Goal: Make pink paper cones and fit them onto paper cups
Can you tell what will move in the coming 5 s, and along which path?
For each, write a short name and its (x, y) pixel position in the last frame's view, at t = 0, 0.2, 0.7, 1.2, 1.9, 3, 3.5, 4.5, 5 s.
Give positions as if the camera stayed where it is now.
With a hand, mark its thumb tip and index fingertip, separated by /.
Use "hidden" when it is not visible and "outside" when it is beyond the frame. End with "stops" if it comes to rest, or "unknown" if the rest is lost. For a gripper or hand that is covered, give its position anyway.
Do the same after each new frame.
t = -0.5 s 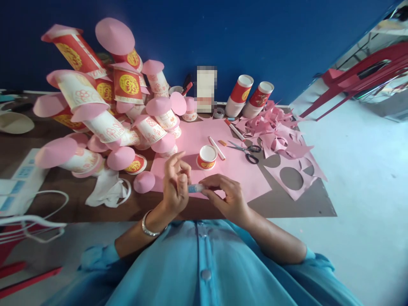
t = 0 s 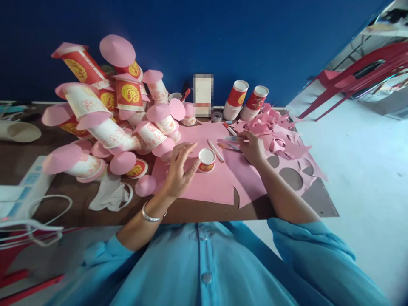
red and white paper cup: (206, 160) (206, 160) (207, 157) (208, 156) (208, 157) (206, 160) (210, 160) (215, 157) (211, 158)
left hand: (198, 160)/(198, 143) (202, 168)/(201, 146) (205, 179)/(203, 155) (210, 181)/(211, 158) (204, 184)/(210, 168) (215, 169)/(196, 139) (208, 160)/(200, 146) (201, 162)/(196, 145) (172, 149)/(191, 140)
right hand: (238, 136)/(236, 136) (230, 148)/(225, 136) (203, 170)/(208, 138) (203, 167)/(203, 148) (201, 168)/(203, 148) (203, 173)/(203, 146) (200, 170)/(209, 147) (203, 167)/(213, 144) (202, 169)/(208, 147)

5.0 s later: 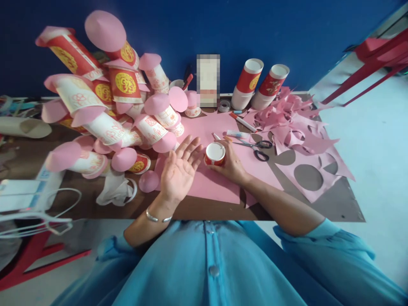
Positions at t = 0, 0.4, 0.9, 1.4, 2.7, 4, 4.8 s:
red and white paper cup: (215, 155) (211, 157) (215, 158) (215, 158) (217, 163) stops
pink paper offcut: hidden hidden hidden hidden (324, 146) (318, 148) (307, 166)
left hand: (169, 147)/(193, 135) (153, 156)/(192, 138) (205, 155)/(196, 145) (207, 157)/(197, 145) (184, 169)/(180, 151) (219, 194)/(231, 176) (249, 157)/(237, 174)
right hand: (205, 166)/(213, 142) (206, 166)/(212, 141) (204, 167)/(210, 142) (205, 167)/(211, 142) (222, 161)/(219, 136) (317, 146)/(311, 146) (263, 151)/(266, 167)

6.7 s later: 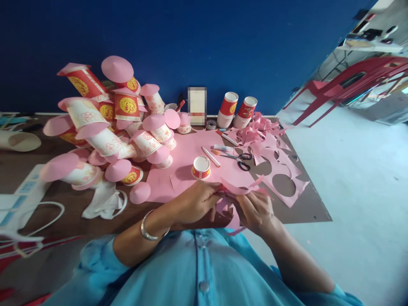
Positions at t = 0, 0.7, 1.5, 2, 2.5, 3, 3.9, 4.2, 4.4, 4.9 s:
pink paper offcut: (233, 197) (262, 174) (261, 169) stops
pink paper cone: (140, 193) (140, 193) (139, 192) (143, 196) (185, 187) (199, 172) (203, 161) (203, 164) stops
left hand: (223, 195)/(230, 204) (188, 164)/(209, 154) (141, 197)/(136, 182) (141, 200)/(141, 188) (182, 197)/(187, 182) (192, 166)/(188, 173) (198, 155)/(197, 156) (199, 158)/(198, 160) (200, 159)/(197, 161) (201, 160)/(194, 164)
right hand: (234, 197)/(228, 198) (274, 156)/(278, 141) (237, 160)/(237, 151) (223, 176)/(220, 169) (189, 190)/(196, 195) (208, 171)/(211, 180) (211, 158)/(215, 169) stops

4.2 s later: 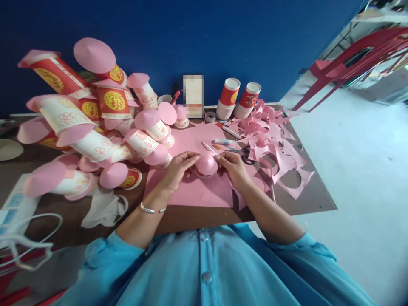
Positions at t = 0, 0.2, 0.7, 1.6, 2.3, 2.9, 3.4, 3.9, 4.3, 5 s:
left hand: (201, 157)/(200, 157) (202, 158)/(198, 159) (203, 159)/(195, 163) (204, 161)/(195, 164) (204, 162)/(197, 165) (203, 162)/(196, 165) (203, 163)/(196, 166) (203, 164)/(195, 166) (201, 163)/(199, 154) (203, 164)/(204, 157)
right hand: (213, 155)/(219, 165) (214, 154)/(220, 165) (214, 155)/(218, 165) (214, 168)/(218, 170) (215, 168)/(220, 172) (214, 169)/(220, 172) (214, 167)/(219, 172) (215, 166)/(220, 171) (215, 164)/(215, 159) (207, 171)/(207, 151)

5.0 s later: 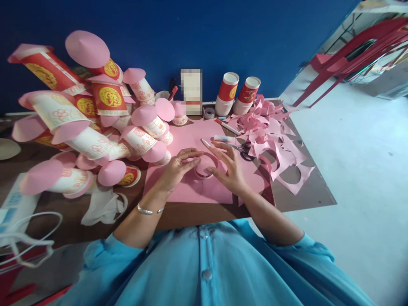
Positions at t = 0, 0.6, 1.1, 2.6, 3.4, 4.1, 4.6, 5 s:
left hand: (201, 160)/(203, 154) (201, 160)/(203, 155) (205, 169)/(208, 153) stops
right hand: (206, 168)/(206, 148) (206, 167)/(202, 152) (207, 167)/(203, 152) (207, 171)/(204, 151) (209, 166)/(206, 150) (214, 161)/(210, 147) (215, 161)/(209, 149) (212, 164)/(204, 153)

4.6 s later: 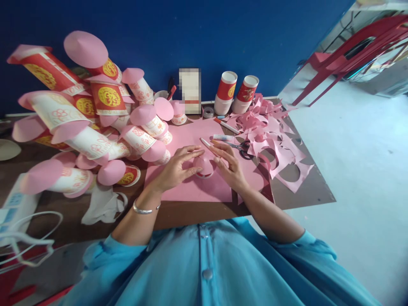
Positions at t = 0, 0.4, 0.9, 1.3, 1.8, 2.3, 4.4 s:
left hand: (203, 169)/(205, 151) (202, 168)/(205, 151) (201, 169)/(203, 149) (198, 155)/(198, 145) (198, 158)/(199, 149) (202, 166)/(200, 151) (209, 177)/(203, 159)

